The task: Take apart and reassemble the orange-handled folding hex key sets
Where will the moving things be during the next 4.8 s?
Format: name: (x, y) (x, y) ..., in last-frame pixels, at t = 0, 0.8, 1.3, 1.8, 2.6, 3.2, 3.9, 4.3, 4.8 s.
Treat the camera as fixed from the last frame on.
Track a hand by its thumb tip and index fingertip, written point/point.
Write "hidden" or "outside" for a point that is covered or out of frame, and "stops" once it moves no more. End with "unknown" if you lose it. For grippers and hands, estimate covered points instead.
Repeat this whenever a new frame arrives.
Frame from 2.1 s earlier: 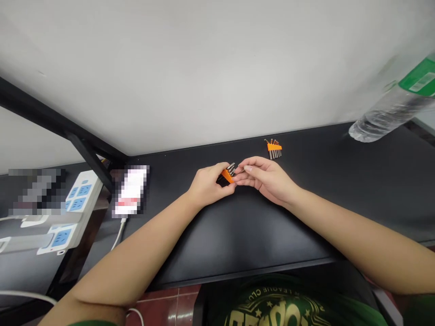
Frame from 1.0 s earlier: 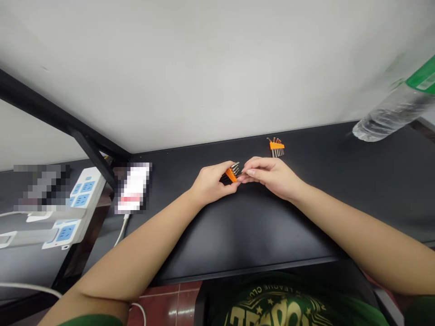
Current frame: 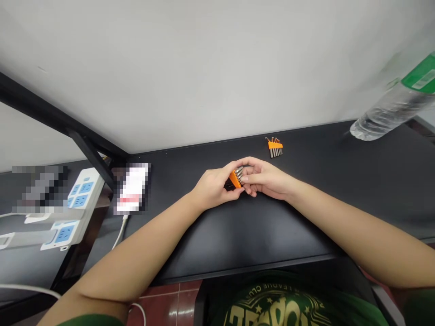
small silver hex key: hidden hidden (262, 167) (259, 165) (246, 166) (243, 170) (241, 172) (241, 173) (239, 177)
left hand: (239, 188)/(241, 162) (243, 185)/(236, 176) (236, 181)/(234, 170) (237, 180)/(233, 171) (237, 181)/(235, 170) (238, 180)/(233, 171) (238, 179)/(234, 171) (239, 180)/(232, 175) (239, 181)/(232, 176)
right hand: (241, 179)/(236, 167) (238, 170)/(238, 170) (276, 176)/(270, 177) (268, 169)/(263, 171) (248, 172)/(244, 164) (246, 168)/(246, 168) (245, 172)/(241, 174) (245, 168)/(243, 168) (239, 178)/(242, 177)

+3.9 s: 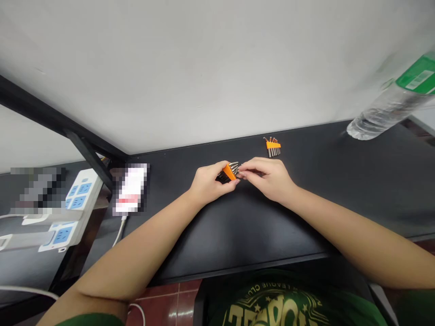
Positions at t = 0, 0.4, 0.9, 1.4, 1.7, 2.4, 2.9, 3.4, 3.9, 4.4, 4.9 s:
tiny silver hex key: (263, 180) (263, 180) (263, 180) (263, 180) (263, 180) (247, 196) (244, 185) (240, 172) (240, 172) (240, 174) (239, 179)
right hand: (243, 172)/(238, 174) (243, 168)/(241, 169) (237, 178)/(240, 177) (240, 171)/(245, 173) (271, 177)/(266, 178) (251, 202)/(251, 196) (263, 192)/(258, 194) (253, 183)/(239, 176) (242, 174)/(242, 167) (243, 174)/(243, 168) (241, 176)/(242, 173)

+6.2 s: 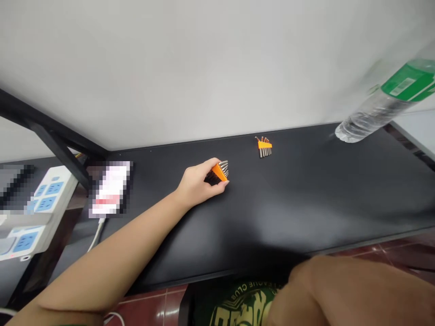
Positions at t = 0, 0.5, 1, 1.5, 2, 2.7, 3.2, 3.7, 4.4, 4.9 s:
orange hex key holder with silver keys: (220, 171) (220, 173) (218, 170) (211, 162) (206, 158) stops
orange hex key holder with bronze-tinted keys: (264, 146) (264, 146) (264, 146) (262, 147) (247, 162) (237, 164) (234, 159) (235, 158) (239, 162) (240, 159)
left hand: (224, 181)/(220, 163) (225, 182)/(222, 165) (222, 178)/(219, 162) (212, 169)/(212, 150) (252, 180)/(240, 159) (241, 167)/(238, 164) (235, 161)/(238, 161) (240, 163)/(235, 157) (244, 166)/(240, 153) (246, 166)/(241, 151)

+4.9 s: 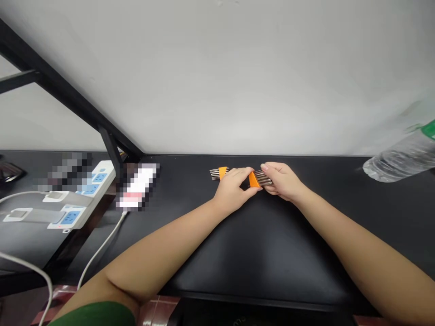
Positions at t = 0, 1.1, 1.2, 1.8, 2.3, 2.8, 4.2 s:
orange hex key holder with bronze-tinted keys: (254, 180) (251, 179) (252, 180) (243, 185) stops
large metal hex key: hidden (271, 186) (271, 186) (268, 187) (256, 189) (255, 187) hidden
left hand: (260, 187)/(257, 172) (257, 186)/(253, 173) (257, 186)/(253, 171) (246, 192)/(246, 176) (244, 194)/(244, 180) (245, 193)/(241, 176) (245, 194)/(245, 178)
right hand: (259, 165)/(266, 178) (268, 176)/(274, 180) (277, 179)/(279, 182) (268, 196)/(268, 191) (259, 185)/(262, 176) (260, 187)/(262, 180) (265, 182)/(264, 184)

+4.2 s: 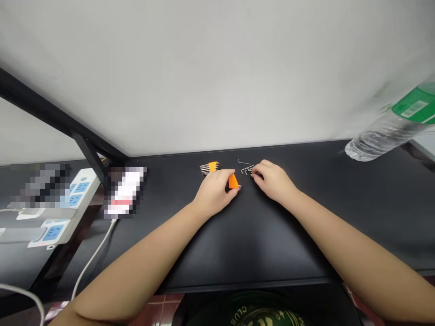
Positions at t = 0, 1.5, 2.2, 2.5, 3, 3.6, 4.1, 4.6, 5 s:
long metal hex key: (250, 171) (243, 188) hidden hidden hidden hidden hidden hidden hidden
medium metal hex key: hidden (258, 171) (249, 173) (255, 175) (247, 178) (246, 184) (247, 189) (243, 187) hidden
right hand: (255, 174)/(254, 176) (243, 187)/(244, 192) (253, 175)/(253, 179) (256, 170)/(262, 173) (258, 175)/(260, 173) (255, 180)/(258, 177) (252, 186)/(257, 184) (244, 184)/(250, 188) (261, 174)/(253, 170)

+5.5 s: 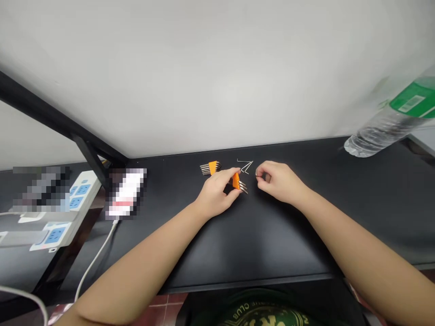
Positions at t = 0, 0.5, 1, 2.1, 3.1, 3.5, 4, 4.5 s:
orange hex key holder with bronze-tinted keys: (236, 180) (238, 183) (237, 181) (235, 179) (240, 186) (241, 187) stops
medium metal hex key: (258, 176) (248, 177) (244, 180) hidden hidden hidden hidden hidden
short metal hex key: (248, 168) (248, 168) (248, 168) (259, 181) (252, 177) (252, 180) (247, 184) (246, 189)
left hand: (239, 188)/(241, 170) (242, 191)/(243, 173) (243, 190)/(242, 173) (237, 186)/(241, 169) (242, 193)/(247, 175) (243, 195)/(248, 176) stops
right hand: (259, 181)/(261, 182) (253, 178)/(252, 175) (251, 183)/(244, 183) (264, 180)/(263, 182) (258, 177)/(249, 180) (259, 178)/(248, 182) (256, 183)/(244, 187) (256, 188)/(243, 193)

